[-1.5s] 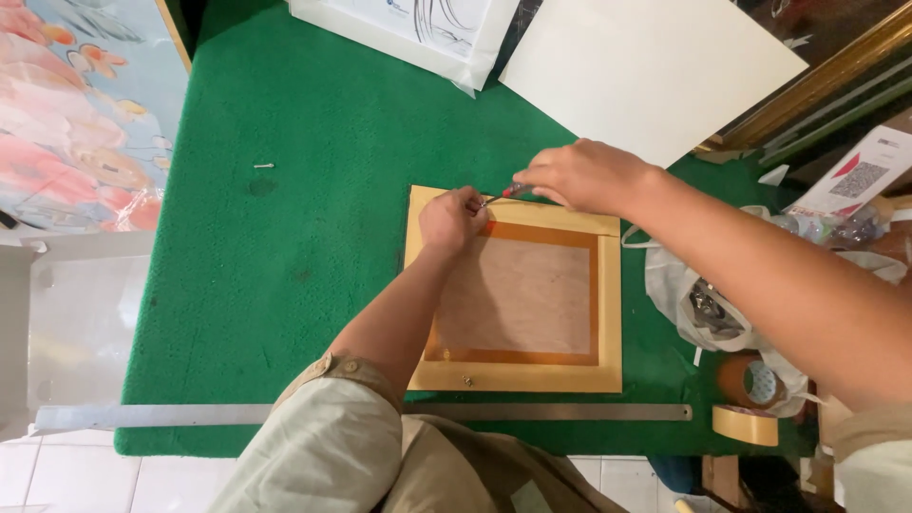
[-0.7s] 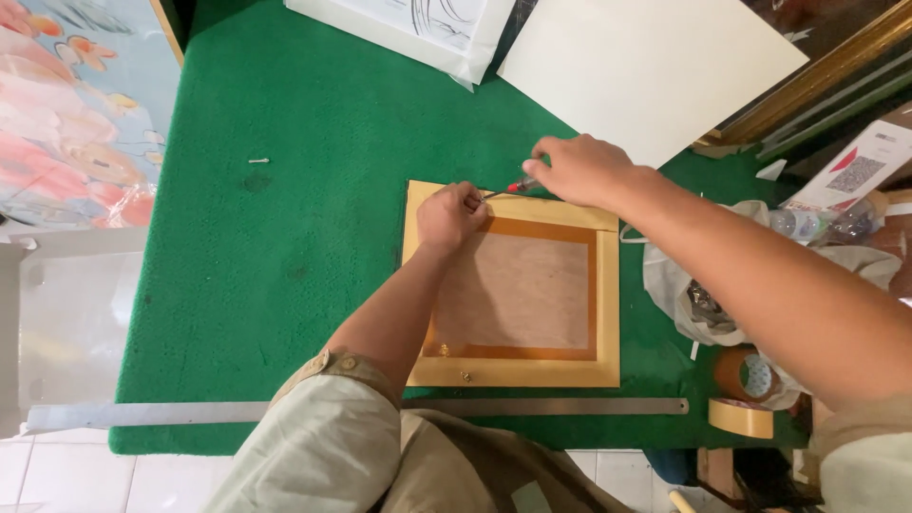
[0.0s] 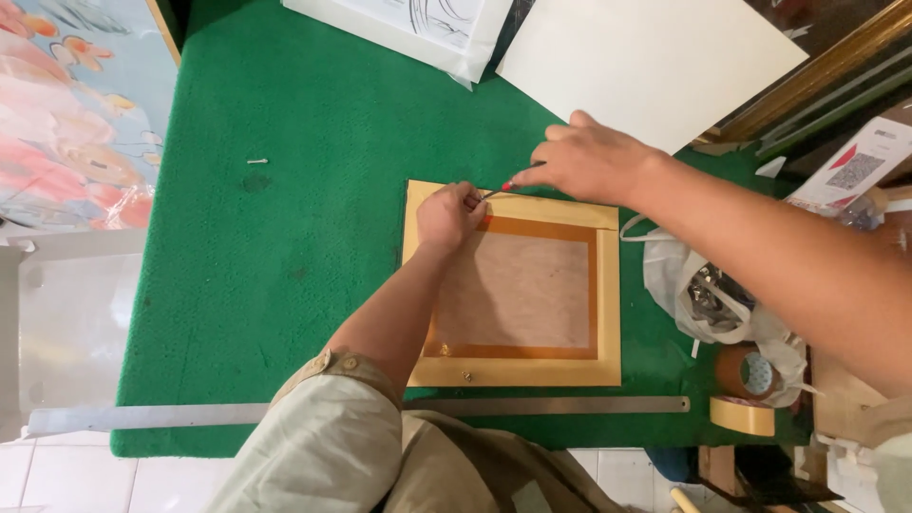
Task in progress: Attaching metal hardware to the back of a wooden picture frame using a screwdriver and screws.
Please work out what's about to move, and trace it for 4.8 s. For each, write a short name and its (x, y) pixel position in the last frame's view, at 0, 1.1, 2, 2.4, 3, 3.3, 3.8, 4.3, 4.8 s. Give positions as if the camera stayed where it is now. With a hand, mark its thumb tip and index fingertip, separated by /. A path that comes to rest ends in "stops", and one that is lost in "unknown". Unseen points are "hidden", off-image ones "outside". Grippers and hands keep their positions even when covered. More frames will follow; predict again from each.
right hand: (547, 174)/(529, 178) (564, 182)/(522, 168) (517, 155)/(515, 156) (533, 182)/(517, 186) (540, 185)/(527, 189) (517, 171)/(521, 162) (517, 170)/(515, 166) (532, 183)/(515, 188) (549, 176)/(527, 181)

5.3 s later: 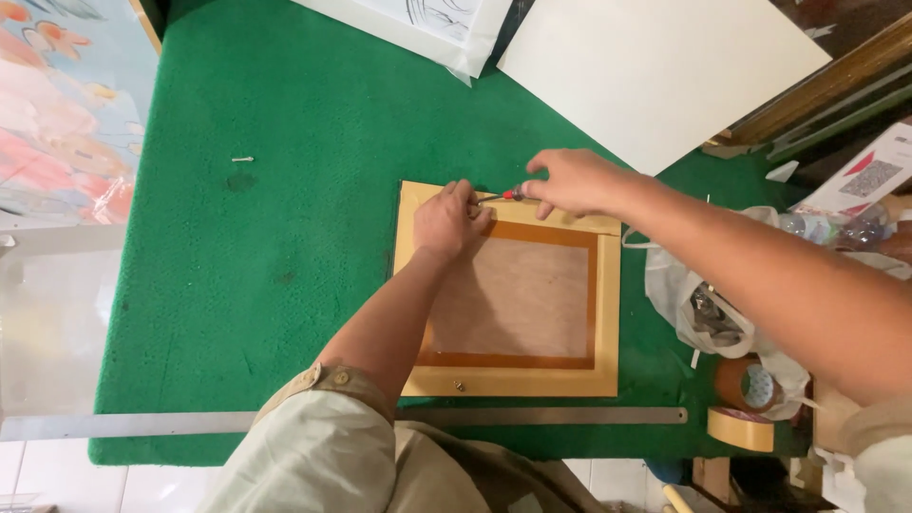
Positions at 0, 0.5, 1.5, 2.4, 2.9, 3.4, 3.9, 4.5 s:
wooden picture frame with black front and cat print: (509, 292) (509, 292) (509, 292) (509, 292) (509, 292) (514, 304) (519, 295) (561, 254)
screwdriver with red-tipped handle: (513, 194) (504, 180) (522, 192) (499, 186) (550, 273) (692, 392) (720, 417) (720, 417)
left hand: (491, 216)/(469, 206) (498, 226)/(470, 205) (474, 208)/(466, 206) (473, 209)/(465, 208) (462, 212)/(466, 191) (405, 281)/(389, 266) (406, 270)/(393, 274) (378, 229)/(382, 223)
right hand: (525, 196)/(529, 174) (510, 177)/(503, 172) (557, 204)/(518, 184) (513, 194)/(505, 201) (554, 236)/(547, 239) (662, 363)/(674, 341) (635, 283)/(646, 318) (720, 255)/(696, 231)

